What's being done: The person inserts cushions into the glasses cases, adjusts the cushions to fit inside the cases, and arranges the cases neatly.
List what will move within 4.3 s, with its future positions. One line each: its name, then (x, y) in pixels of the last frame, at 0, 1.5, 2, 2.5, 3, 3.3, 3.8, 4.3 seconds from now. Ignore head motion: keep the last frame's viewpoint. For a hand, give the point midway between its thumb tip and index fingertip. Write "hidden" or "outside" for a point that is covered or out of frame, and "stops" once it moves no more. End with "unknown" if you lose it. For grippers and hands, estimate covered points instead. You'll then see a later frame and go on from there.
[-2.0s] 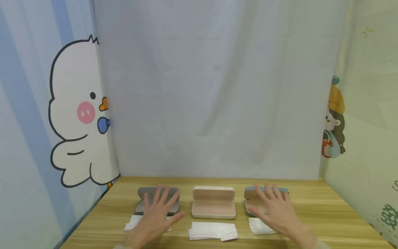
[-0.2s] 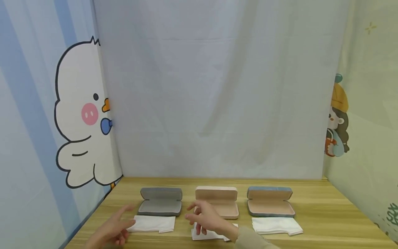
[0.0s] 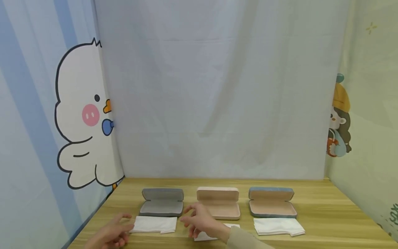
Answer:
white folded cloth: (154, 224) (154, 225) (155, 226) (157, 224) (158, 219) (159, 215) (158, 209) (161, 205)
left hand: (134, 216) (140, 225) (141, 222) (141, 220) (142, 216) (142, 213) (142, 206) (145, 202)
right hand: (180, 211) (174, 225) (173, 223) (175, 218) (177, 213) (176, 211) (175, 206) (175, 203)

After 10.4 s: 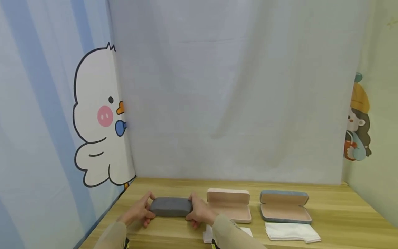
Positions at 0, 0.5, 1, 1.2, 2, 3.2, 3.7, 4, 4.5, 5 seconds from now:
white folded cloth: (209, 235) (209, 235) (209, 235) (209, 235) (209, 235) (229, 234) (230, 232) (230, 222) (229, 209) (229, 210)
left hand: (156, 203) (153, 203) (172, 203) (178, 205) (204, 218) (208, 229) (208, 226) (208, 215) (209, 203) (209, 204)
right hand: (186, 205) (186, 203) (189, 197) (192, 197) (233, 206) (244, 232) (244, 228) (243, 220) (241, 207) (240, 208)

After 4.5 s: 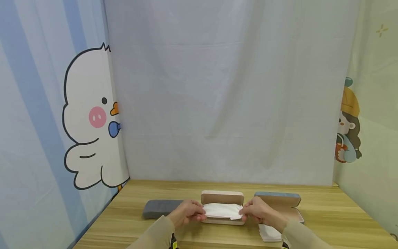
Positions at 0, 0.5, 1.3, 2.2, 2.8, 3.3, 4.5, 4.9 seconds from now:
cream glasses case: (223, 202) (223, 202) (223, 202) (222, 205) (222, 207) (222, 209) stops

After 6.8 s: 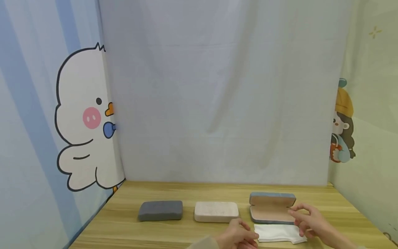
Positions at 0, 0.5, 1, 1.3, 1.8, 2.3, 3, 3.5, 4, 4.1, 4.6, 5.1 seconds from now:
white folded cloth: (279, 233) (279, 232) (279, 232) (279, 233) (278, 221) (275, 209) (275, 213) stops
left hand: (248, 227) (252, 228) (255, 234) (254, 233) (254, 221) (251, 208) (250, 212) (247, 202) (251, 207) (252, 208) stops
right hand: (281, 207) (291, 228) unknown

